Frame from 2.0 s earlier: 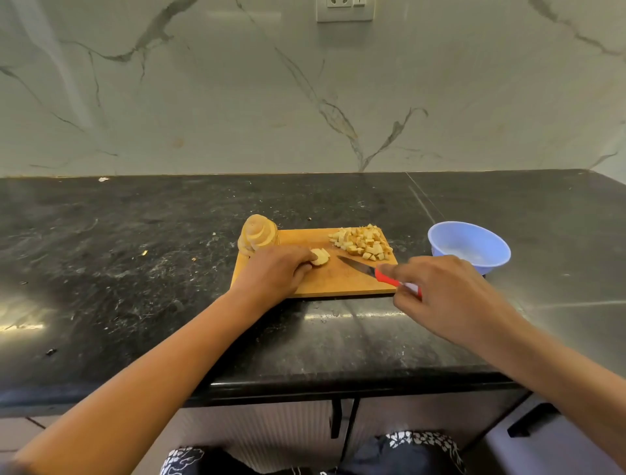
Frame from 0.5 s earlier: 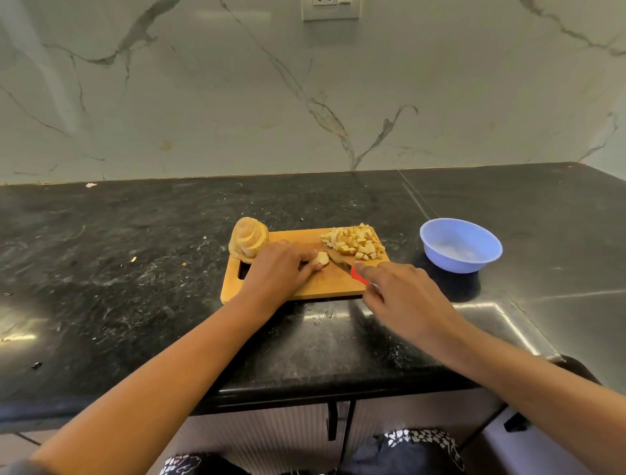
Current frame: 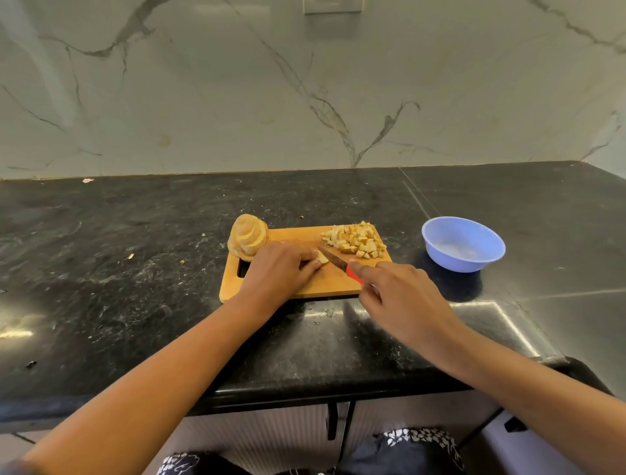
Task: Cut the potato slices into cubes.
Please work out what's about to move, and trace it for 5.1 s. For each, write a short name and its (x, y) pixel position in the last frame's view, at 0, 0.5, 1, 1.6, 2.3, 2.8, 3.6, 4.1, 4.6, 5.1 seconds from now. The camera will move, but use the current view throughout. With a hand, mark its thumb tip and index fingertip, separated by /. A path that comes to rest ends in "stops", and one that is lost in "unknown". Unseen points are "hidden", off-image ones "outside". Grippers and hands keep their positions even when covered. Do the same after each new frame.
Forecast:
red-handled knife: (349, 269) (333, 264) (342, 260) (324, 264) (358, 263) (364, 270) (395, 288) (405, 279) (417, 265) (411, 268)
left hand: (321, 257)/(318, 248) (321, 258)/(318, 252) (315, 259)/(311, 248) (315, 256)/(312, 246) (318, 259)/(320, 241) (319, 252)/(325, 219) (341, 271)/(344, 242) (365, 270)/(366, 248) (342, 258)/(327, 234) (339, 256)/(333, 239)
right hand: (358, 275)/(339, 246) (340, 282)/(330, 243) (354, 274)/(338, 243) (333, 283)/(319, 248) (370, 281)/(355, 239) (387, 314)/(371, 275) (420, 317)/(398, 286) (446, 303)/(417, 281) (436, 276)/(418, 254) (430, 281)/(412, 256)

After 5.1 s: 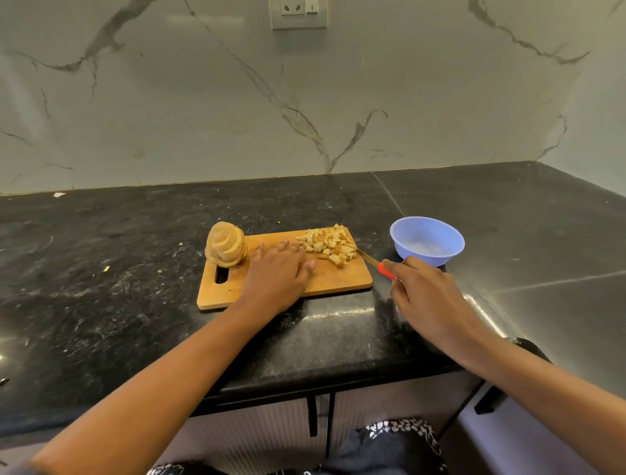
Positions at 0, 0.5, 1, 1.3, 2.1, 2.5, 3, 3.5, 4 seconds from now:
red-handled knife: (379, 265) (378, 255) (314, 254) (311, 254) (327, 247) (311, 258) (304, 260) (325, 277) (306, 262)
small round potato slice: (221, 232) (221, 232) (221, 232) (221, 229) (262, 248) (283, 257) stops
left hand: (312, 257)/(307, 242) (290, 263)/(292, 250) (221, 230)/(220, 216) (229, 231)/(224, 216) (291, 257)/(292, 255) (288, 279)/(291, 259) (285, 278)/(290, 259) stops
right hand: (396, 276)/(380, 254) (408, 291)/(390, 261) (331, 267)/(314, 245) (328, 270)/(313, 246) (341, 255)/(330, 234) (325, 264)/(309, 243) (316, 260)/(297, 244) (339, 281)/(316, 263) (322, 262)/(300, 245)

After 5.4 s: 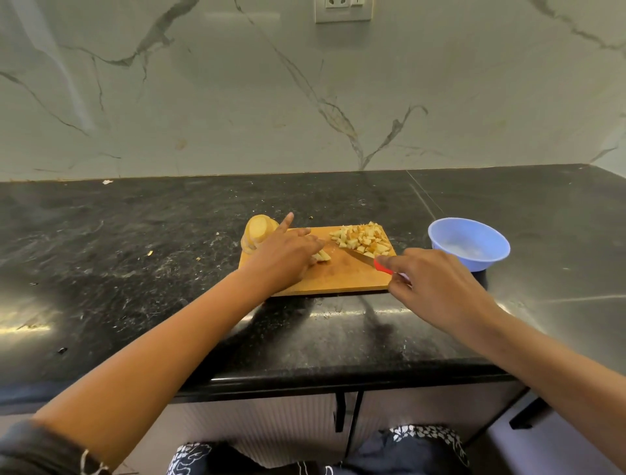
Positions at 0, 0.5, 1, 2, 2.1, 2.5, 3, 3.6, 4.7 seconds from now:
red-handled knife: (374, 262) (371, 264) (357, 270) (360, 263) (360, 263) (363, 261) (361, 264) (363, 262) (364, 257)
small round potato slice: (322, 256) (335, 259) (329, 257) (329, 258) (329, 257) (331, 254) (332, 253) (333, 253) (325, 258)
left hand: (315, 253)/(329, 236) (333, 258)/(327, 257) (325, 262)/(326, 245) (322, 258)/(323, 248) (324, 257)/(323, 246) (329, 253)/(329, 247) (328, 261)/(325, 241) (332, 253)/(335, 240) (316, 259)/(316, 243)
right hand: (391, 266)/(366, 245) (383, 271)/(362, 247) (364, 277)/(351, 246) (369, 273)/(356, 241) (368, 274)/(356, 242) (371, 273)/(357, 242) (368, 274)/(355, 242) (373, 270)/(358, 240) (375, 267)/(359, 238)

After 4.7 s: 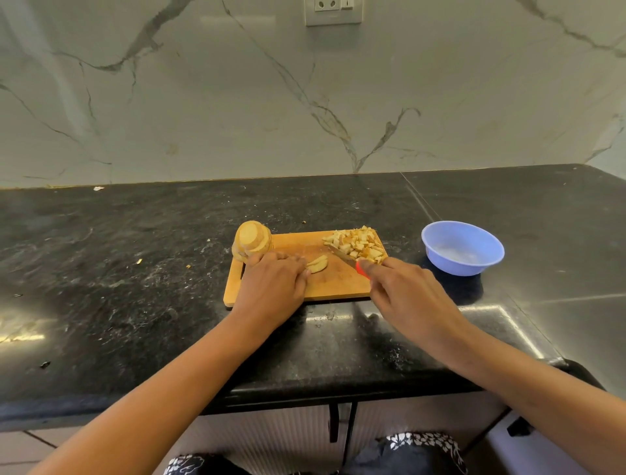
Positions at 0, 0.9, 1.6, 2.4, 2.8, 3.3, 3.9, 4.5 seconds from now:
red-handled knife: (355, 263) (351, 271) (351, 271) (351, 270) (347, 272) (342, 275) (339, 265) (322, 270)
left hand: (307, 265)/(308, 249) (318, 263)/(317, 251) (297, 268)/(303, 263) (302, 260)/(305, 252) (314, 266)/(312, 269) (314, 267)/(309, 273) (311, 276)/(308, 278) (318, 271)/(315, 252)
right hand: (366, 273)/(350, 244) (360, 281)/(345, 251) (361, 282)/(345, 254) (361, 281)/(344, 251) (355, 285)/(340, 250) (350, 287)/(337, 252) (355, 287)/(342, 247) (332, 289)/(324, 252)

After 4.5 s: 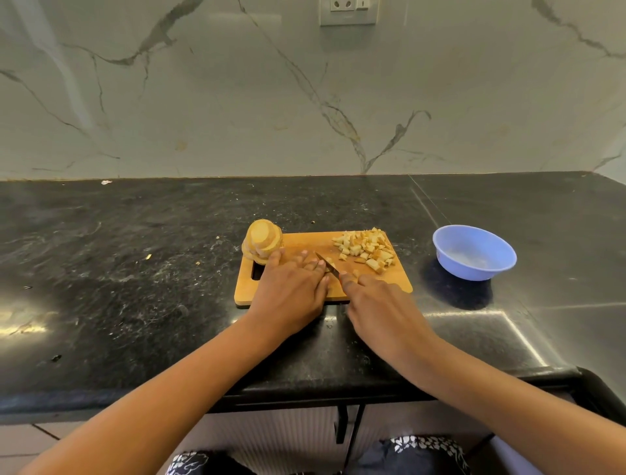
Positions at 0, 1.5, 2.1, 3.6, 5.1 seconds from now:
red-handled knife: (335, 271) (342, 280) (344, 268) (359, 281) (372, 270)
left hand: (329, 272)/(326, 253) (320, 278)/(324, 258) (325, 281)/(327, 267) (325, 281)/(325, 274) (321, 253)/(330, 234)
right hand: (344, 290)/(336, 253) (350, 295)/(337, 259) (368, 288)/(351, 251) (384, 328)/(371, 290) (392, 308)/(379, 273)

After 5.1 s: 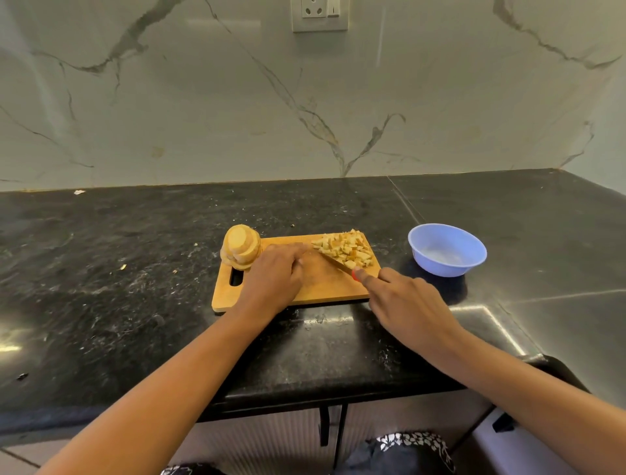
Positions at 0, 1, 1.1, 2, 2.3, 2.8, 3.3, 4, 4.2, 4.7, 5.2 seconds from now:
red-handled knife: (349, 270) (377, 285) (371, 287) (323, 261) (323, 260) (336, 250) (329, 259) (325, 268) (325, 267) (336, 280) (329, 266)
round potato slice: (239, 237) (239, 237) (239, 237) (240, 238) (236, 237) (284, 252) (293, 275) (300, 264) stops
left hand: (299, 256)/(308, 237) (297, 263)/(307, 250) (275, 255)/(283, 235) (245, 248)/(243, 213) (245, 250)/(245, 212) (292, 258)/(293, 227) (292, 284)/(292, 262) (302, 286)/(305, 260) (304, 285)/(306, 262) (303, 286)/(306, 261) (296, 285)/(301, 263)
right hand: (370, 307)/(356, 273) (403, 307)/(384, 283) (397, 307)/(378, 284) (342, 279)/(327, 254) (342, 278)/(329, 251) (352, 263)/(341, 239) (345, 270)/(331, 244) (339, 275)/(320, 252) (339, 274)/(319, 253) (347, 286)/(325, 261) (348, 269)/(322, 250)

